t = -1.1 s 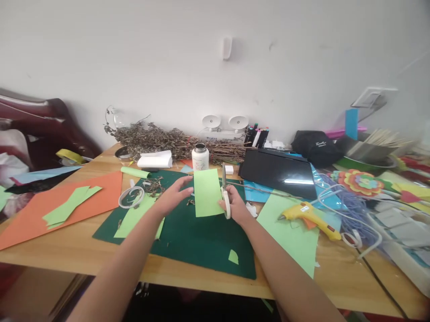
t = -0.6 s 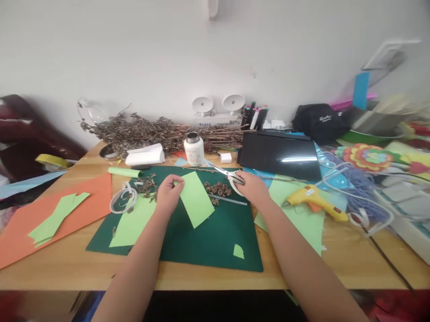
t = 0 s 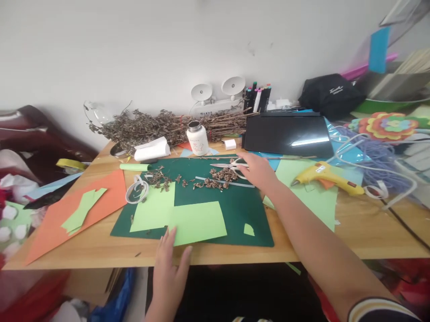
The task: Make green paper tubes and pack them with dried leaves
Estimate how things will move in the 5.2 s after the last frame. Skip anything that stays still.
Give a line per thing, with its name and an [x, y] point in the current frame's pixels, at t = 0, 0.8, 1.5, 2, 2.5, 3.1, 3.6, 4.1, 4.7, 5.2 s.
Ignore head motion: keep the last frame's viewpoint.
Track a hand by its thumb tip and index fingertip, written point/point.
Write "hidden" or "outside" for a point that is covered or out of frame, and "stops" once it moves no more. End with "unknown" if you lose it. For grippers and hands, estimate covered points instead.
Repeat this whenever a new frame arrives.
small light green paper sheet: [197, 223] [200, 235] [212, 239] [221, 250] [216, 227] [217, 228] [221, 228] [221, 230] stops
left hand: [184, 246]/[177, 228] [177, 252]/[192, 250] [191, 246]/[195, 246] [209, 231]/[208, 228] [206, 217]/[208, 217] [210, 220]/[211, 218] [212, 226]/[212, 224] [215, 227]/[212, 229] [218, 237]/[218, 239] [216, 237]/[219, 232]
right hand: [238, 166]/[235, 156] [224, 249]/[213, 239] [217, 243]/[223, 223] [227, 228]/[220, 222] [221, 216]/[216, 214] [222, 221]/[216, 218] [224, 221]/[221, 221] [224, 222]/[223, 225] [228, 231]/[225, 231] [228, 232]/[221, 230]

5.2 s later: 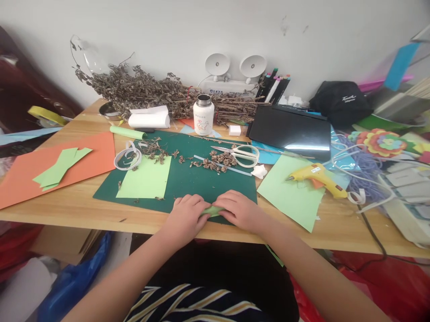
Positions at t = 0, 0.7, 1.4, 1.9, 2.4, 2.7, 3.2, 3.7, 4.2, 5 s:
small light green paper sheet: [212, 211] [216, 211] [218, 207] [213, 226] [212, 228] [209, 221] [209, 222] [213, 227] [215, 194] [213, 194]
left hand: [207, 214]/[209, 210] [207, 213]/[208, 212] [219, 218]/[213, 218] [219, 228]/[218, 234] [224, 231]/[219, 224] [208, 225]/[201, 212] [201, 224]/[199, 203] [214, 226]/[211, 214] [211, 198]/[206, 192] [210, 194]/[204, 189]
right hand: [219, 211]/[213, 209] [220, 212]/[219, 213] [224, 207]/[219, 196] [224, 211]/[212, 205] [218, 213]/[216, 224] [219, 209]/[218, 221] [220, 207]/[215, 216] [219, 226]/[214, 224] [220, 193]/[213, 191] [217, 191]/[215, 189]

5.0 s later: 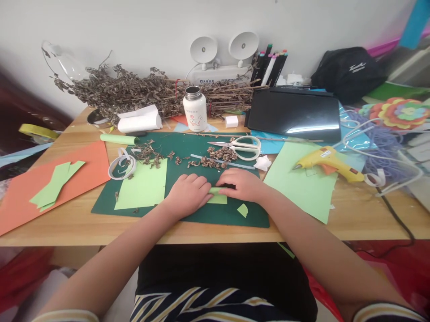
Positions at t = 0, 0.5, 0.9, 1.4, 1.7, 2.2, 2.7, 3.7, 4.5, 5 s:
small light green paper sheet: [215, 194] [214, 197] [214, 201] [214, 202] [214, 202] [211, 201] [212, 202] [199, 211] [188, 243] [204, 245]
left hand: [212, 195]/[205, 189] [209, 195]/[206, 192] [213, 204]/[210, 193] [211, 202]/[210, 195] [210, 202]/[209, 195] [206, 204]/[208, 199] [207, 201]/[212, 199] [202, 219]/[194, 221] [185, 244]/[198, 237] [207, 231]/[184, 204]
right hand: [218, 191]/[216, 189] [218, 189]/[223, 193] [217, 194]/[224, 196] [216, 198]/[223, 198] [216, 199]/[223, 199] [214, 202]/[223, 200] [214, 206]/[229, 201] [228, 204]/[230, 202] [205, 259]/[202, 227] [221, 240]/[228, 260]

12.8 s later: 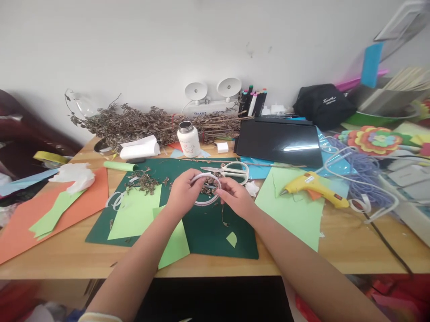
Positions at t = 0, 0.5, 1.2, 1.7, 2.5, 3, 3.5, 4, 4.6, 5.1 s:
thin white tape roll: [205, 189] [199, 186] [191, 183] [192, 184] [208, 192] [206, 192] [210, 194] [210, 190] [211, 184] [213, 183]
left hand: [202, 179]/[203, 181] [193, 178]/[194, 182] [184, 177]/[185, 181] [186, 179]/[187, 183] [205, 193]/[208, 193] [201, 188]/[204, 189] [214, 199]/[214, 188] [203, 189]/[204, 189] [179, 174]/[185, 178] [210, 201]/[201, 175]
right hand: [217, 190]/[214, 185] [217, 190]/[215, 186] [220, 190]/[218, 191] [225, 188]/[225, 194] [228, 182]/[227, 187] [243, 176]/[244, 176] [217, 196]/[220, 202] [219, 193]/[222, 196] [218, 194]/[220, 196] [217, 196]/[218, 200]

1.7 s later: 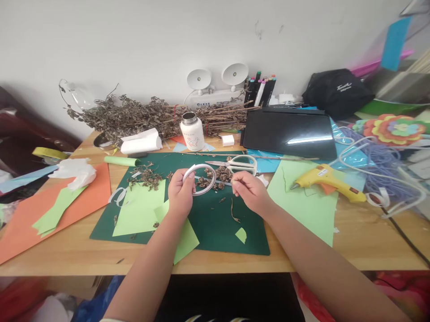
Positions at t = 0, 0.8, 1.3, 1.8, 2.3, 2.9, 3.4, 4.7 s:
thin white tape roll: [199, 179] [216, 187] [213, 187] [219, 189] [219, 185] [219, 178] [222, 177] [217, 183]
left hand: [192, 174]/[193, 178] [212, 188]/[216, 188] [207, 183]/[211, 184] [223, 195]/[222, 183] [210, 184]/[211, 184] [185, 168]/[190, 172] [219, 196]/[207, 169] [132, 172]/[136, 170]
right hand: [234, 182]/[234, 189] [237, 176]/[235, 182] [251, 169]/[252, 169] [226, 190]/[228, 197] [228, 188]/[230, 191] [226, 189]/[228, 191] [225, 191]/[227, 195] [222, 196]/[225, 199]

